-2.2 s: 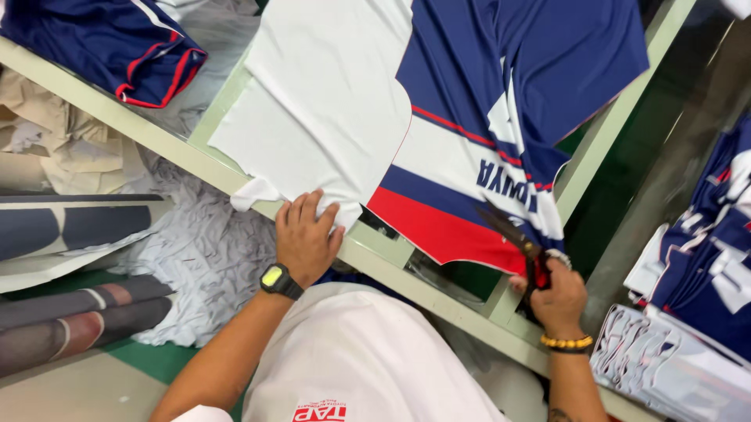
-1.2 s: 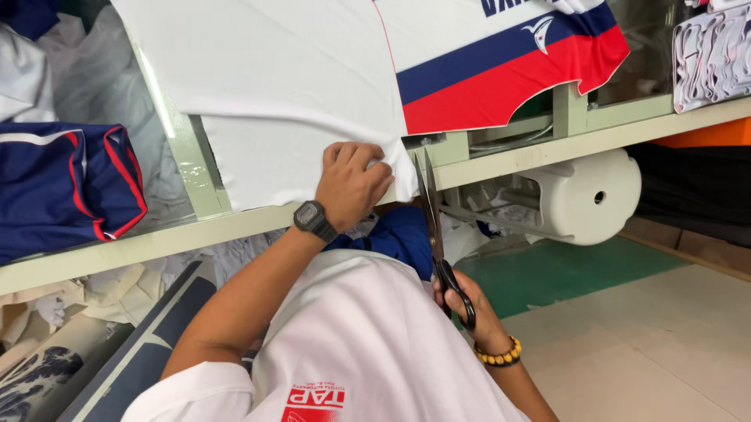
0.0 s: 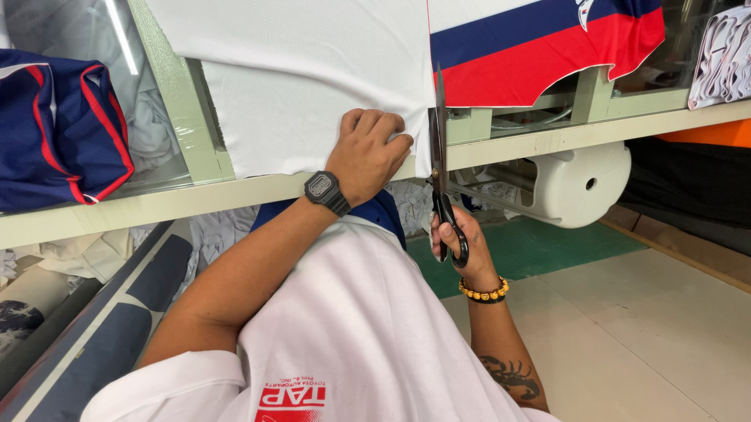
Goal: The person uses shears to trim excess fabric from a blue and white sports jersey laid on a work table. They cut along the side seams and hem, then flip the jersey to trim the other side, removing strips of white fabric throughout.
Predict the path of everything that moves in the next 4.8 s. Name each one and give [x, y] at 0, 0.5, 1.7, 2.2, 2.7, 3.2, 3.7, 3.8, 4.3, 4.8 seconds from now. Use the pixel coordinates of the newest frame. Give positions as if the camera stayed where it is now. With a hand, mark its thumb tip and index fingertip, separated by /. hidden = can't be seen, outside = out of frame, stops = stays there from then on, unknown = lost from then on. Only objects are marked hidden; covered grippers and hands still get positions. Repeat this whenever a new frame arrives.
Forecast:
black-handled tailor's shears: [441, 178] [441, 156] [441, 122] [444, 109] [446, 93] [453, 88] [453, 67] [452, 59] [467, 55] [486, 36]
blue, red and white jersey fabric: [413, 45] [413, 38] [406, 21] [404, 12] [405, 11] outside outside outside outside outside
left hand: [404, 148]/[404, 144] [404, 147]/[404, 144] [402, 152]/[401, 147] [403, 154]/[400, 146] [404, 155]/[403, 146] [406, 154]/[406, 143] [400, 88]/[376, 60] [400, 87]/[375, 62] [409, 84]/[382, 57] [417, 72]/[378, 47]
right hand: [443, 225]/[434, 225] [446, 207]/[436, 211] [450, 168]/[438, 182] [450, 152]/[447, 171] [457, 135]/[451, 156] [463, 127]/[467, 149] [478, 101]/[470, 126] [481, 96]/[472, 121] [491, 89]/[487, 112] [519, 68]/[515, 91]

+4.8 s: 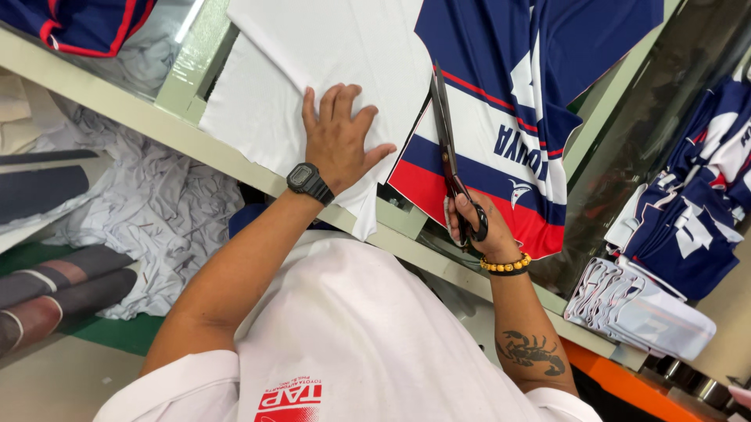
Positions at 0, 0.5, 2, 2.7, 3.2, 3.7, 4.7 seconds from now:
black-handled tailor's shears: [448, 158] [456, 132] [479, 79] [499, 72] [527, 135] [523, 175] [484, 209]
blue, red and white jersey fabric: [428, 76] [444, 61] [474, 34] [478, 25] outside [464, 8] [438, 27]
left hand: [389, 150]/[373, 113] [389, 136]/[367, 101] [395, 123]/[374, 90] [399, 124]/[377, 90] [416, 137]/[399, 99] [364, 92]/[359, 91] [326, 89]/[322, 85]
right hand: [459, 192]/[451, 211] [471, 164]/[466, 187] [508, 106]/[510, 128] [522, 104]/[536, 113] [520, 184]/[547, 165] [503, 212]/[544, 196] [455, 245]/[492, 228]

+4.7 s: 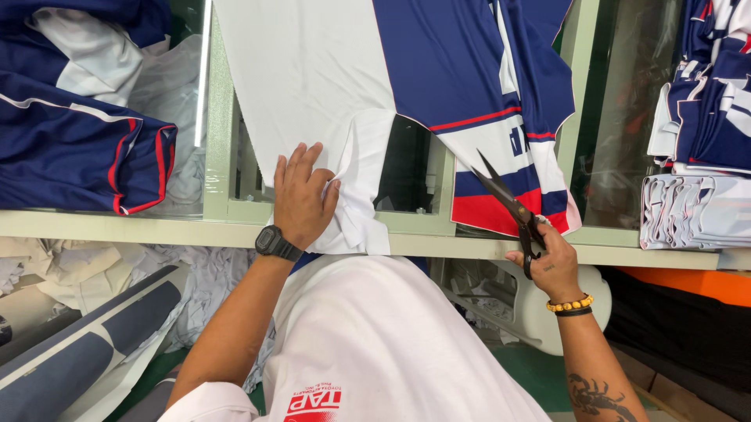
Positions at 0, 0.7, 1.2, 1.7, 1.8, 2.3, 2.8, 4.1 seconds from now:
black-handled tailor's shears: [518, 211] [427, 212] [418, 173] [419, 170] [417, 165] [414, 145] [411, 125] [406, 90]
blue, red and white jersey fabric: [405, 88] [406, 94] [398, 96] [398, 88] [397, 87] [393, 75] [390, 62] [398, 43]
left hand: [335, 184]/[330, 182] [357, 168]/[354, 134] [356, 164]/[349, 132] [357, 163]/[349, 130] [357, 163]/[349, 130] [355, 163]/[347, 131] [355, 162]/[345, 130] [341, 88]/[316, 43]
right hand: [504, 256]/[534, 225] [432, 247]/[427, 259] [427, 204]/[420, 219] [419, 199]/[423, 219] [422, 195]/[420, 214] [417, 174]/[421, 196] [422, 151]/[417, 173] [419, 109]/[415, 138]

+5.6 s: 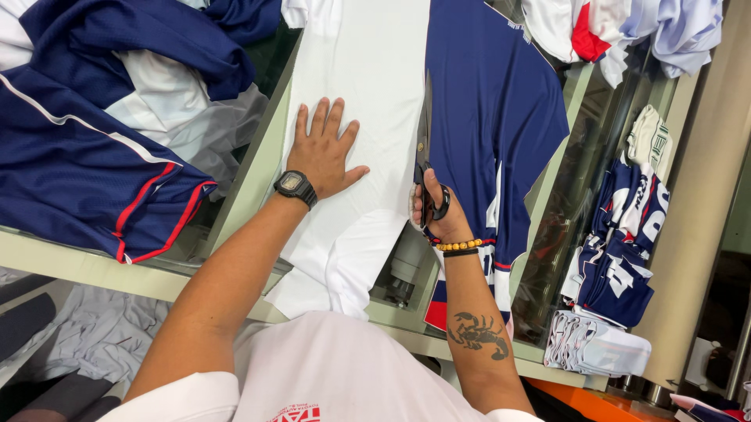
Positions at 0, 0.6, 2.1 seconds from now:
black-handled tailor's shears: [424, 155] [425, 131] [435, 66]
blue, red and white jersey fabric: [428, 135] [431, 118] hidden
right hand: [428, 169]/[418, 194] [430, 143]/[419, 169] [442, 69]/[432, 105]

